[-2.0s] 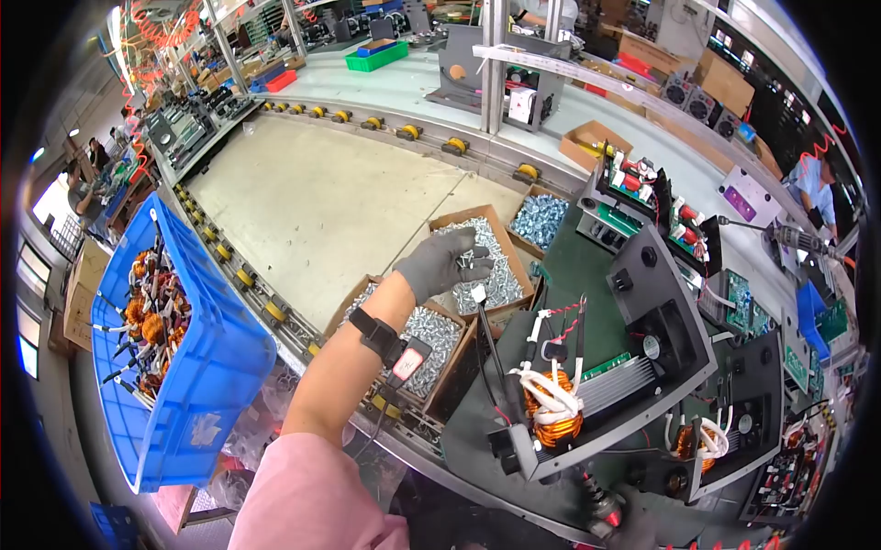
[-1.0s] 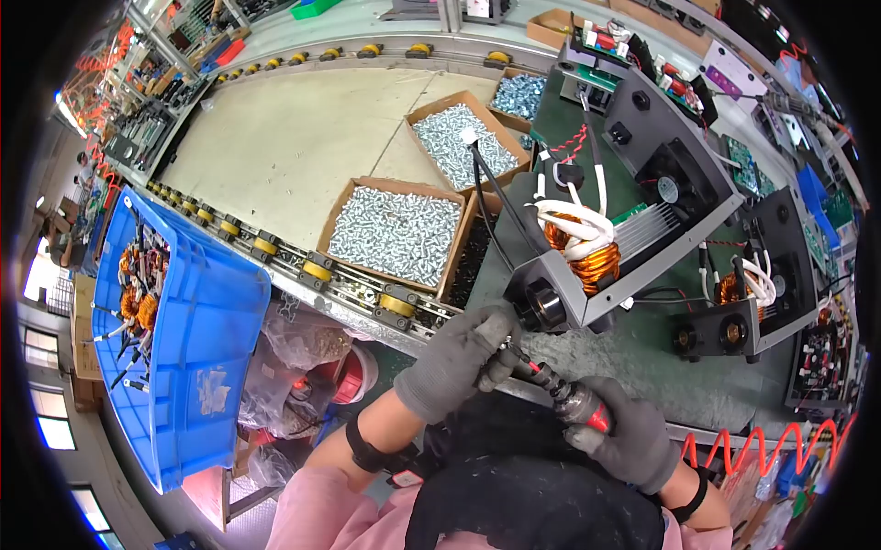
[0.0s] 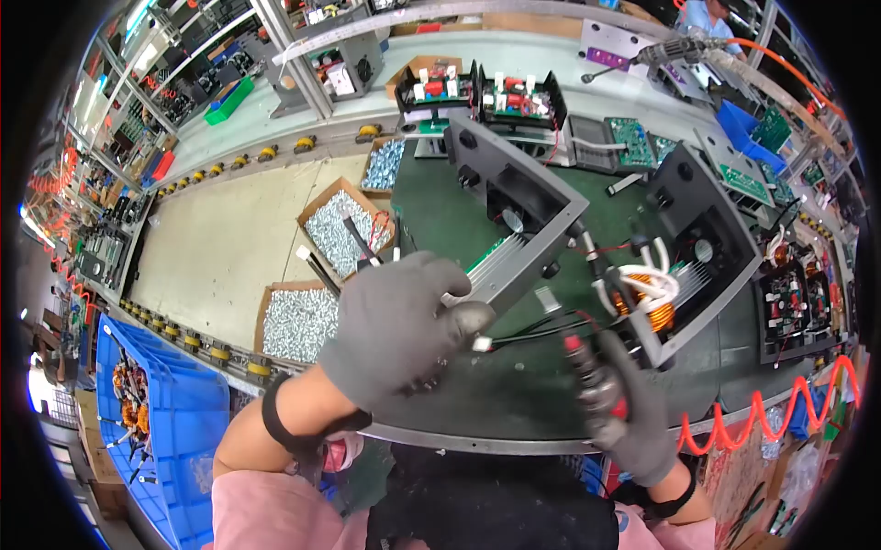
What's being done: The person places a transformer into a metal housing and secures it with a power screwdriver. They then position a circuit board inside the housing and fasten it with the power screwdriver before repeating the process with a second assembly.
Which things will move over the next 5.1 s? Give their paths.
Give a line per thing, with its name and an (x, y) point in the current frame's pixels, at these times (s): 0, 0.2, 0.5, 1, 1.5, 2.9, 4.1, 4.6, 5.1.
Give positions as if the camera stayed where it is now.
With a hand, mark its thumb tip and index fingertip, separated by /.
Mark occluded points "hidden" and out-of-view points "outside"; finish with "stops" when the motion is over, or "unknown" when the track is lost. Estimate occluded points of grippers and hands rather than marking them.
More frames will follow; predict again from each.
red and black power screwdriver: (599, 388) (684, 373) (622, 414) (564, 423) (572, 421) (575, 421) hidden (605, 377) (614, 406)
gray metal housing with copper coil: (493, 250) (497, 248) (476, 265) stops
green circuit board on black bracket: (439, 92) (439, 92) (439, 92) (439, 92) (439, 92) (439, 92) (442, 84) (407, 46) (419, 212)
left hand: (486, 312)/(459, 292) (480, 314)/(445, 300) (424, 330)/(412, 326) (406, 466)/(408, 459) (440, 474)/(445, 468) (396, 439)/(408, 447) (418, 97)/(428, 121) (358, 46)/(352, 55) (398, 174)/(410, 156)
right hand: (586, 421)/(613, 339) (674, 388)/(678, 346) (625, 440)/(621, 399) (557, 449)/(572, 412) (565, 446)/(581, 406) (567, 447)/(580, 409) (623, 412)/(606, 389) (634, 408)/(603, 387) (599, 460)/(607, 394)

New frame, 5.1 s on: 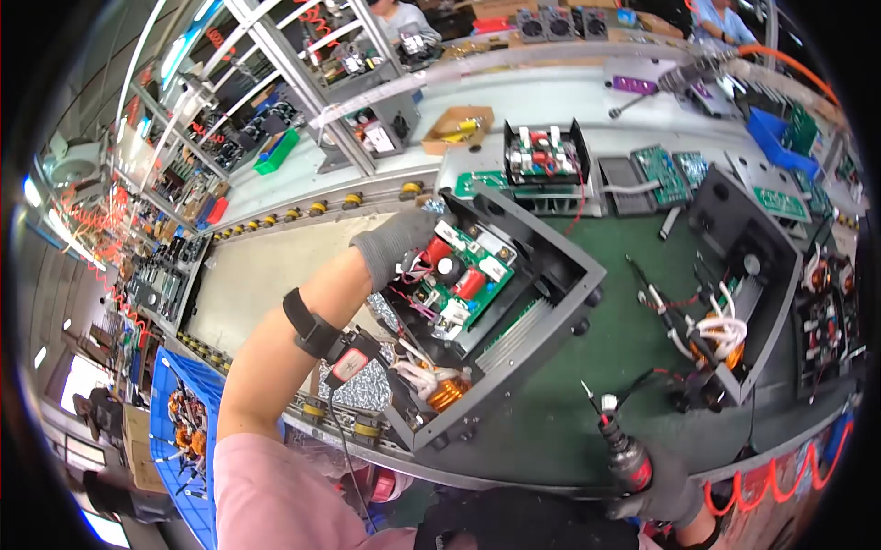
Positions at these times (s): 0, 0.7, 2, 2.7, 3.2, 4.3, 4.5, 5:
red and black power screwdriver: (628, 461) (637, 410) (629, 387) (604, 393) (591, 395) (596, 388) (602, 395) (608, 412)
green circuit board on black bracket: (454, 279) (489, 303) (495, 305) (514, 329) stops
handful of small silver screws: hidden hidden hidden (455, 279) (479, 310) hidden hidden (482, 325)
left hand: (434, 243)/(444, 224) (441, 290)/(468, 265) (471, 275)/(479, 269) (472, 249)/(489, 246) (501, 285)/(508, 294) (528, 307)/(525, 310) (521, 295)/(520, 307) (510, 297)/(511, 311)
right hand: (606, 511)/(625, 448) (613, 450)/(646, 400) (617, 421)/(649, 384) (581, 435)/(620, 380) (567, 437)/(607, 382) (571, 430)/(614, 380) (575, 434)/(619, 383) (582, 447)/(623, 391)

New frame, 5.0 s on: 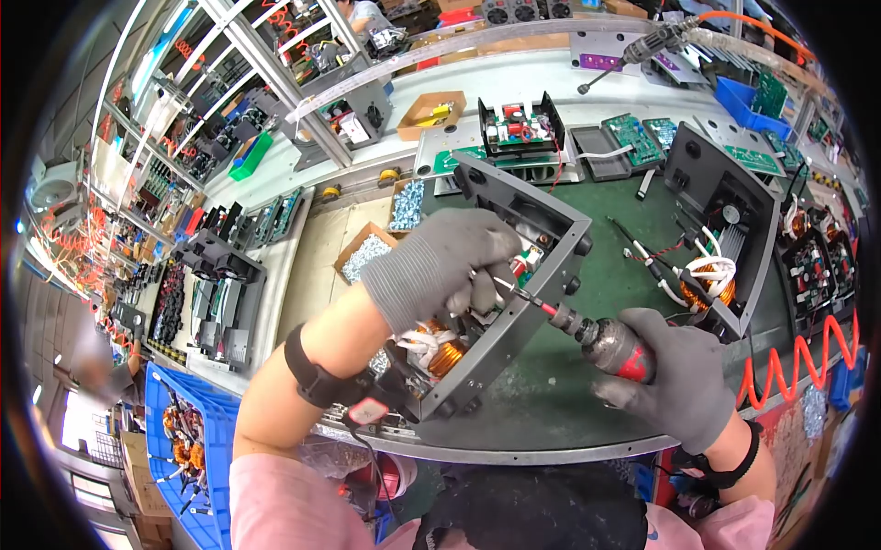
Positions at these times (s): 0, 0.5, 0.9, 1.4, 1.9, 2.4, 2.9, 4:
red and black power screwdriver: (617, 349) (594, 410) (585, 399) (595, 398) (628, 360) (750, 363) (820, 335) (814, 314)
gray metal housing with copper coil: (721, 241) (721, 241) (721, 241) (721, 241) (721, 241) (721, 241) (730, 254) (692, 301)
green circuit board on black bracket: (512, 264) (489, 265) (489, 266) (476, 250) stops
handful of small silver screws: (482, 274) hidden hidden hidden (546, 271) hidden hidden hidden
left hand: (507, 242)/(508, 259) (427, 250)/(426, 262) (426, 258)/(425, 267) (435, 215)/(445, 222) (559, 246)/(547, 281) (762, 239)/(739, 267) (759, 310)/(740, 292) (474, 109)/(457, 120)
right hand: (597, 389)/(629, 327) (582, 462)/(604, 392) (579, 436)/(602, 380) (579, 436)/(605, 373) (609, 404)/(632, 343) (731, 405)/(747, 346) (821, 353)/(811, 329) (817, 325)/(808, 293)

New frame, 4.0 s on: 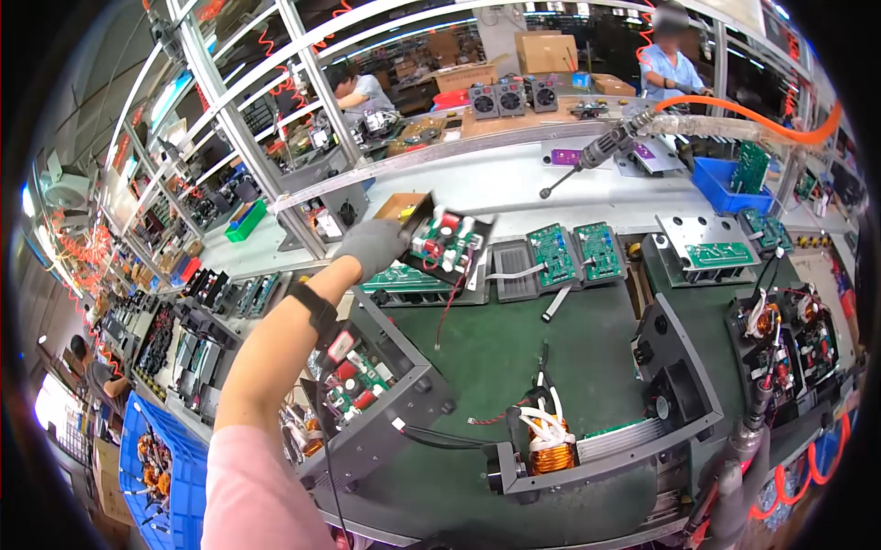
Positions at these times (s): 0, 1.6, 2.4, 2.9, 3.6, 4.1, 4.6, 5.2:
red and black power screwdriver: (741, 448) (758, 483) (760, 501) (736, 520) (693, 520) (707, 510) (708, 506) (700, 489)
green circuit board on black bracket: (446, 243) (614, 357) (617, 342) (629, 379) (633, 384) (638, 389) (645, 394) (681, 425)
left hand: (406, 236)/(393, 243) (613, 327)/(602, 339) (624, 299)/(612, 303) (627, 351)/(630, 346) (623, 364)/(632, 362) (625, 365)/(632, 362) (630, 372)/(637, 366) (690, 368)/(691, 370)
right hand: (732, 470)/(746, 419) (747, 508)/(745, 480) (752, 521)/(753, 487) (730, 545)/(725, 512) outside/(699, 511) (686, 538)/(716, 505) (686, 536)/(721, 500) (673, 521)/(708, 477)

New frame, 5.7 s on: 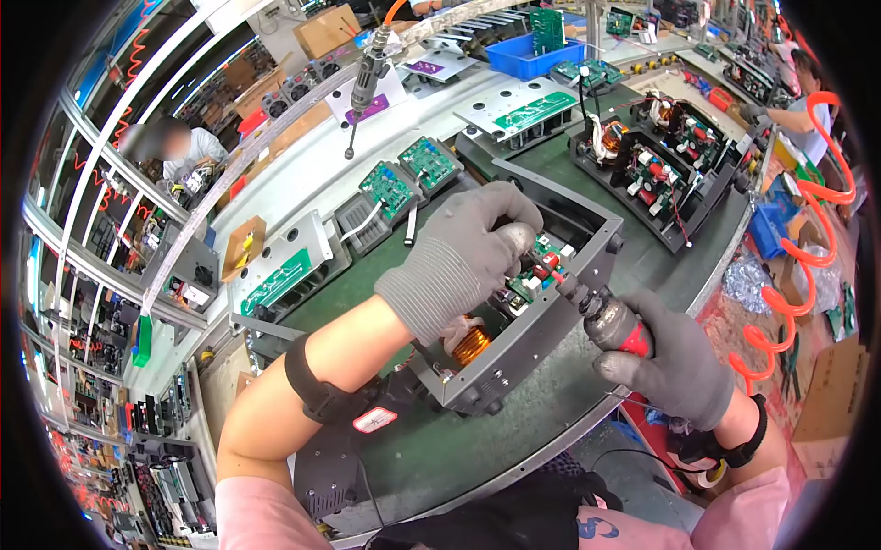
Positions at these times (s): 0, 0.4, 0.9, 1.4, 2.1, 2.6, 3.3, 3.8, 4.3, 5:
red and black power screwdriver: (615, 324) (642, 355) (621, 403) (620, 405) (616, 392) (636, 399) hidden hidden hidden hidden
gray metal housing with copper coil: (322, 433) (322, 433) (322, 433) (322, 433) (322, 433) (322, 433) (322, 433) (322, 433) (287, 424) (293, 410)
gray metal housing with copper coil: (520, 296) (520, 296) (520, 296) (520, 296) (520, 296) (520, 296) (520, 296) (511, 265) (507, 327) (513, 317)
green circuit board on black bracket: (531, 268) (531, 268) (520, 259) (515, 261) (507, 261) (498, 313) stops
left hand: (526, 235)/(527, 232) (454, 209)/(474, 206) (432, 268)/(456, 262) (439, 262)/(459, 264) (441, 258)/(458, 260) (386, 256)/(402, 244) (185, 437)/(184, 423) (223, 437)/(222, 421) (233, 462)/(252, 437) (257, 455)/(280, 424)
right hand: (602, 371)/(616, 308) (624, 411)/(636, 340) (607, 452)/(619, 379) (604, 455)/(621, 382) (607, 436)/(626, 372) (625, 440)/(651, 374) (659, 242)/(677, 206) (534, 177)/(549, 170) (546, 194)/(554, 196) (520, 209)/(536, 206)

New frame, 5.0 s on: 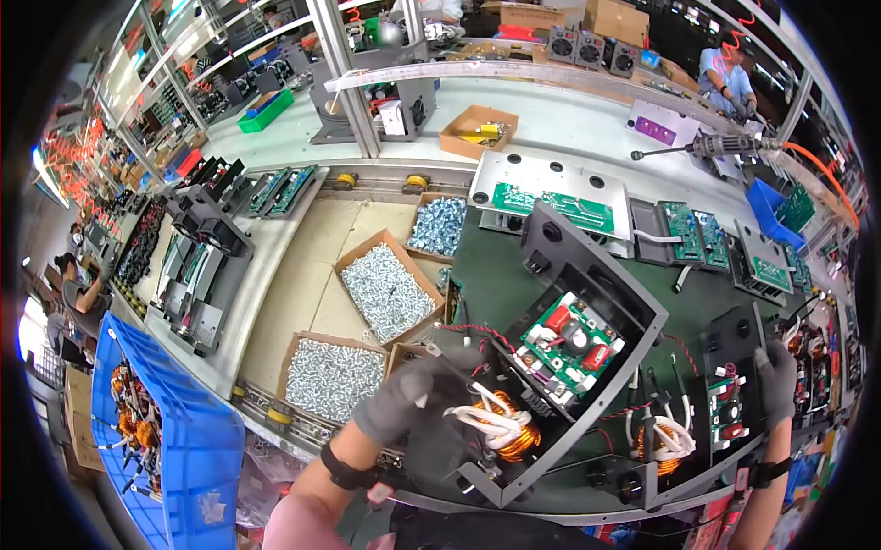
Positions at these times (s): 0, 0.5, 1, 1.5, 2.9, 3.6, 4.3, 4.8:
red and black power screwdriver: hidden hidden hidden (731, 500) hidden (756, 521) hidden hidden
gray metal housing with copper coil: (557, 371) (535, 376) (562, 365) stops
gray metal housing with copper coil: (705, 412) (694, 423) (687, 425) stops
small brass screw: hidden hidden hidden hidden hidden (608, 345) (779, 394) (788, 406)
left hand: (438, 379)/(464, 348) (451, 314)/(454, 304) (436, 296)/(438, 292) (464, 284)/(468, 276) (431, 253)/(455, 225) (608, 310)/(607, 353) (470, 187)/(479, 203) (720, 404)/(703, 412)
right hand: (761, 351)/(764, 357) (755, 352)/(763, 351) (795, 387)/(795, 382) (724, 498)/(740, 495) unknown

